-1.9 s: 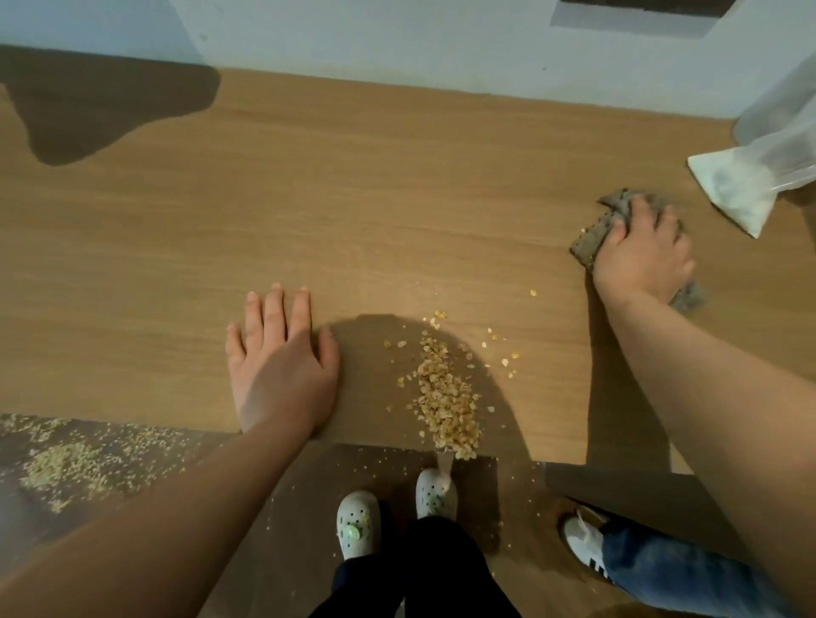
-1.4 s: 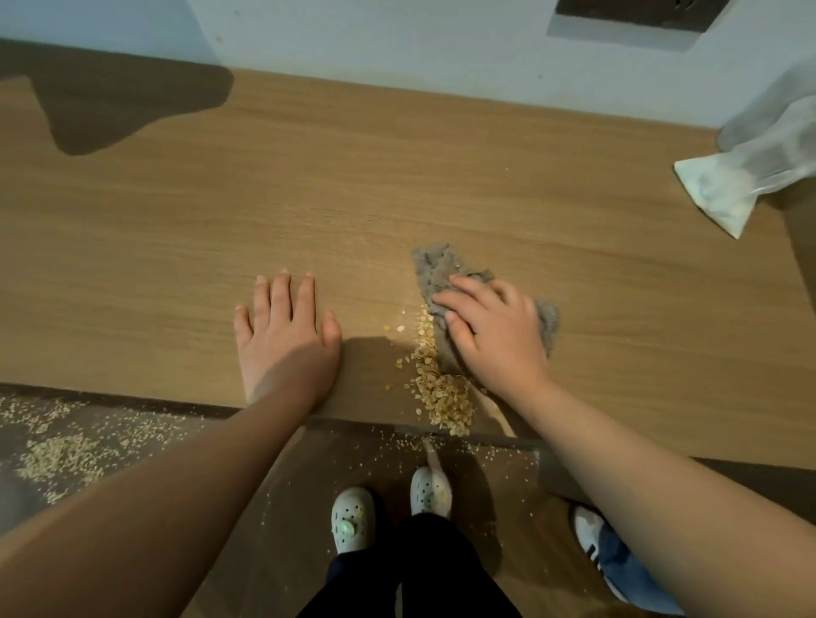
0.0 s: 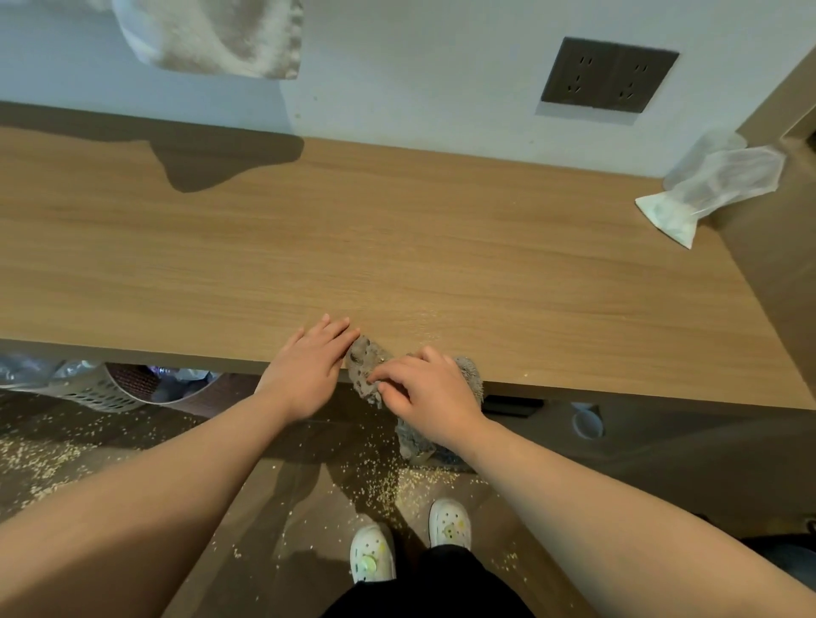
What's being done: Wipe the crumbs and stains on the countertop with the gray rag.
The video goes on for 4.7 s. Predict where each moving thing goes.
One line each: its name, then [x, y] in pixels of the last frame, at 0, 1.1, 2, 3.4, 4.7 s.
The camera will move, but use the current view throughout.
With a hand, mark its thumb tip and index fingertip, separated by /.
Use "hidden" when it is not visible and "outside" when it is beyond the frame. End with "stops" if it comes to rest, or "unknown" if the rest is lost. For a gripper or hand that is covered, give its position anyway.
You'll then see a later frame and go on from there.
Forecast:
gray rag: [414, 401] [484, 381] [469, 412] [404, 439] [430, 410]
left hand: [346, 348]/[360, 314] [411, 342]/[402, 303] [423, 357]/[420, 319] [346, 392]/[358, 390] [404, 359]/[391, 355]
right hand: [375, 377]/[364, 369] [466, 380]/[453, 353] [478, 394]/[456, 378] [470, 402]/[478, 413] [447, 369]/[456, 375]

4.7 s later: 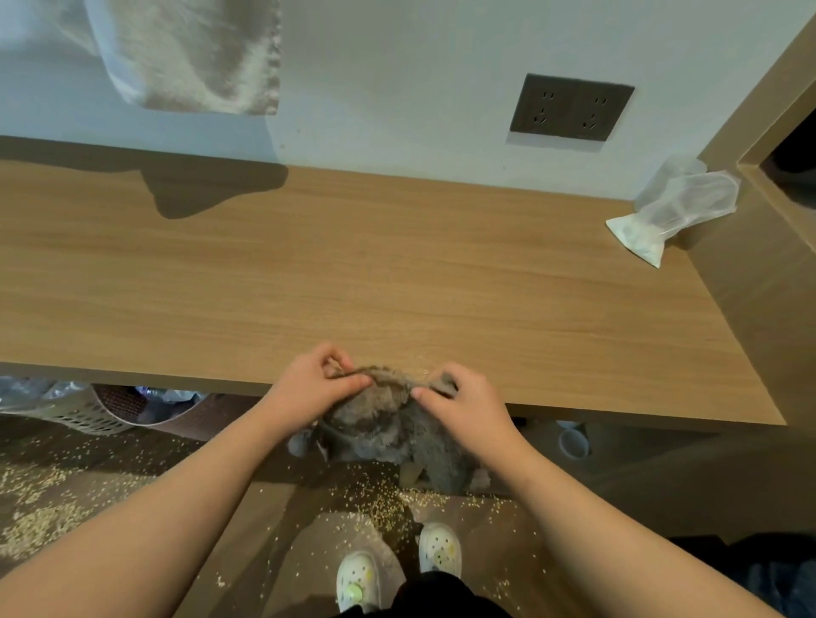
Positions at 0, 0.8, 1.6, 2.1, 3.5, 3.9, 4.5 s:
gray rag: [393, 427] [335, 406] [237, 391] outside outside outside outside
left hand: [370, 377]/[357, 373] [324, 364]/[321, 332] [202, 434]/[186, 433] outside outside outside outside
right hand: [409, 386]/[419, 392] [325, 365]/[346, 324] [275, 355]/[285, 346] [20, 363]/[0, 330] outside outside outside

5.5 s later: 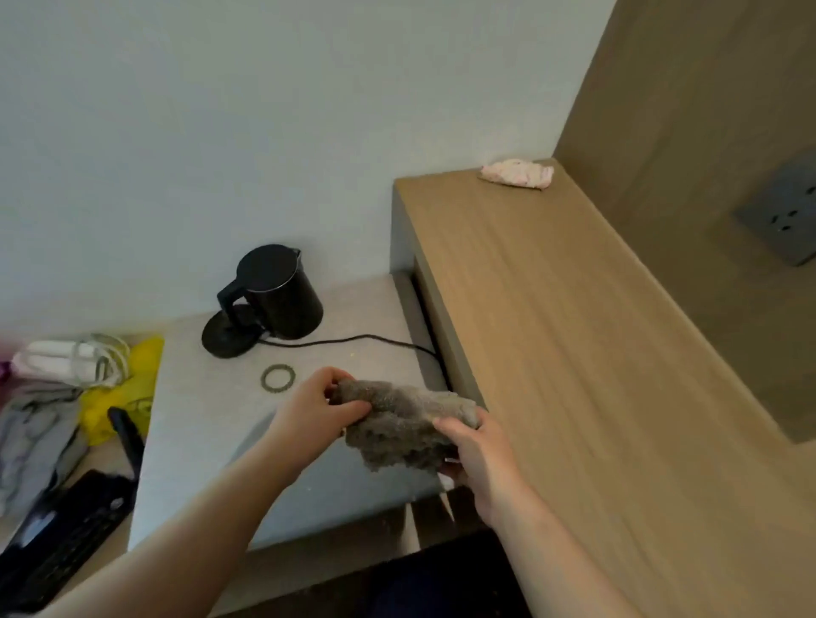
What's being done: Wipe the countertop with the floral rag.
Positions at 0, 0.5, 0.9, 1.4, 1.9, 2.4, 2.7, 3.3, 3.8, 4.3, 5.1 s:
gray rag: [404, 423] [496, 245] [576, 169] [569, 190] [561, 183] stops
floral rag: [516, 173] [516, 173] [526, 170] [505, 185] [486, 207] [496, 169] [527, 99] [535, 38] [512, 99] [531, 121] [529, 263]
left hand: [366, 401]/[361, 386] [476, 215]/[466, 207] [517, 157]/[521, 150] [495, 186]/[501, 183] [476, 201]/[479, 183] [500, 118]/[498, 117] outside outside outside outside/[495, 34] [493, 226]/[492, 199]
right hand: [430, 414]/[432, 404] [519, 233]/[522, 227] [593, 172]/[601, 154] [557, 200]/[560, 177] [511, 185]/[513, 190] [523, 111]/[517, 110] outside outside [553, 17]/[560, 51] [591, 93]/[593, 103] [580, 235]/[562, 220]

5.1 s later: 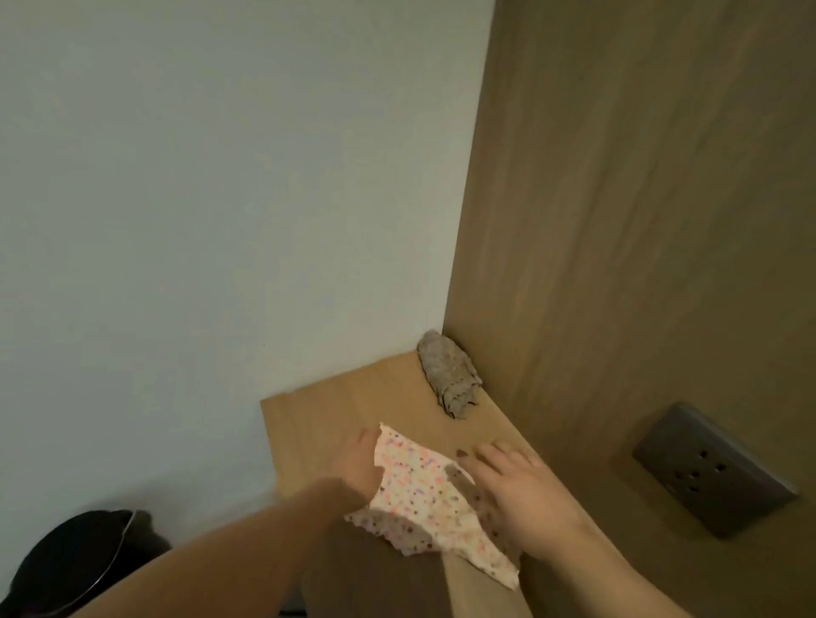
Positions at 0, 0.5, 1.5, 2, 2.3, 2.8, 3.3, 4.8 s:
floral rag: [431, 499] [471, 467] [400, 446] [368, 478] [404, 402] [369, 439] [478, 488] outside
left hand: [379, 462]/[375, 421] [359, 461]/[361, 422] [339, 458]/[348, 441] [320, 420]/[322, 400] [314, 419]/[311, 395] [305, 417]/[303, 397] [340, 472]/[331, 438] [401, 552]/[372, 498]
right hand: [476, 484]/[453, 457] [443, 442]/[451, 407] [368, 433]/[377, 413] [340, 463]/[338, 447] [388, 380]/[410, 361] [342, 423]/[351, 393] [449, 463]/[462, 431] [444, 588]/[467, 537]

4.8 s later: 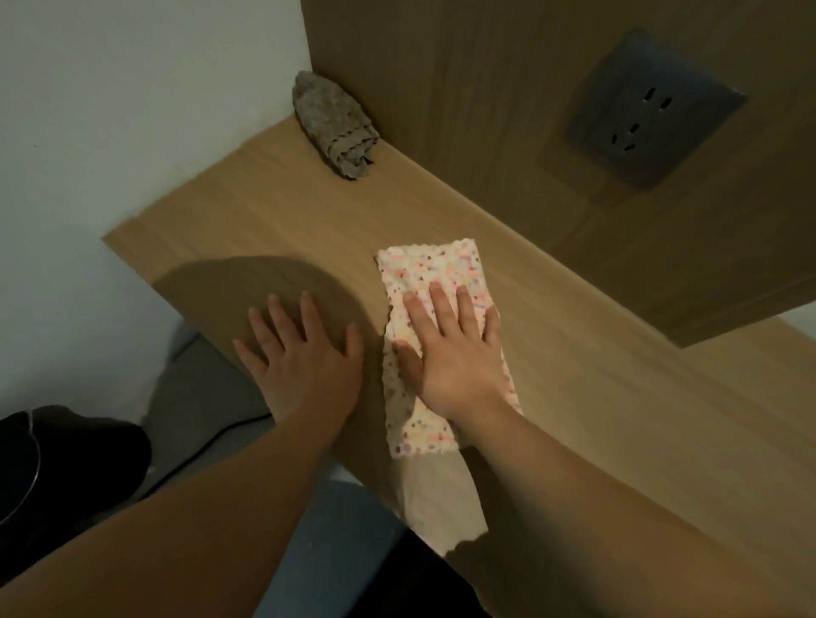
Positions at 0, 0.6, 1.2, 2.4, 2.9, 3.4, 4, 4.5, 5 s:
floral rag: [441, 344] [526, 301] [420, 398] [588, 603] outside outside [803, 591] [731, 460] [713, 448]
left hand: [350, 323]/[301, 289] [350, 323]/[305, 288] [349, 323]/[304, 291] [501, 475]/[472, 406] [552, 563]/[529, 482] [585, 564]/[572, 489] [644, 450]/[635, 393] [656, 455]/[627, 386] [632, 449]/[611, 398]
right hand: [401, 333]/[410, 286] [500, 277]/[515, 244] [389, 379]/[412, 328] [553, 568]/[590, 509] outside outside [786, 557]/[801, 503] [709, 430]/[732, 390] [695, 422]/[716, 382]

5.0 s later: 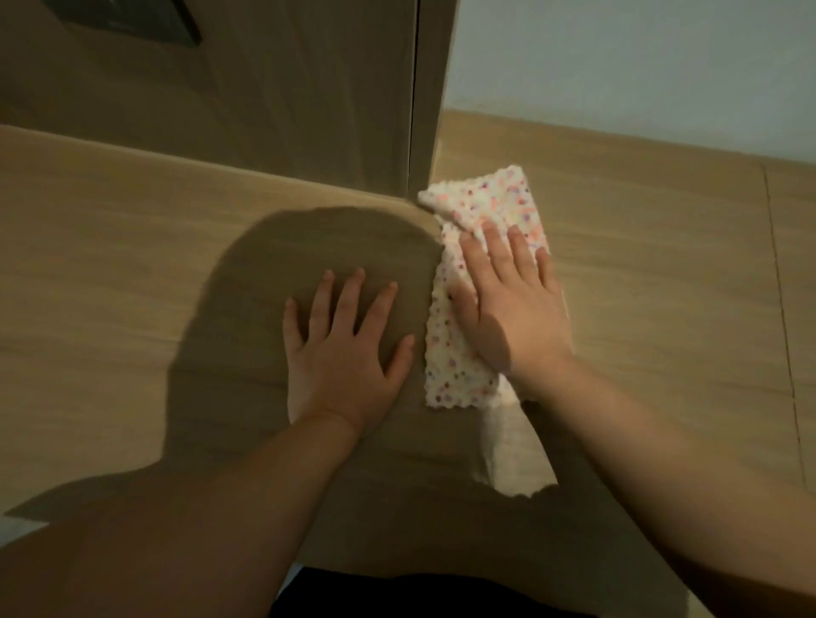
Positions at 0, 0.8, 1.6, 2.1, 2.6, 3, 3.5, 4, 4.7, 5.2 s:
floral rag: [487, 291] [483, 228] [665, 325] [687, 399] [712, 470] [715, 507] outside [808, 492] [765, 252] [762, 245]
left hand: [406, 337]/[385, 291] [404, 335]/[384, 291] [405, 332]/[382, 280] [400, 325]/[381, 276] [490, 414]/[457, 360] [546, 440]/[508, 384] [687, 472]/[662, 404] [686, 378]/[658, 324] [686, 380]/[636, 330] [684, 373]/[637, 322]
right hand: [459, 275]/[470, 223] [453, 214]/[471, 169] [633, 301]/[674, 266] [650, 380]/[687, 331] [676, 447]/[704, 386] [679, 502]/[704, 431] [795, 514]/outside [790, 482]/[783, 399] [742, 233]/[762, 189] [741, 226]/[756, 179]

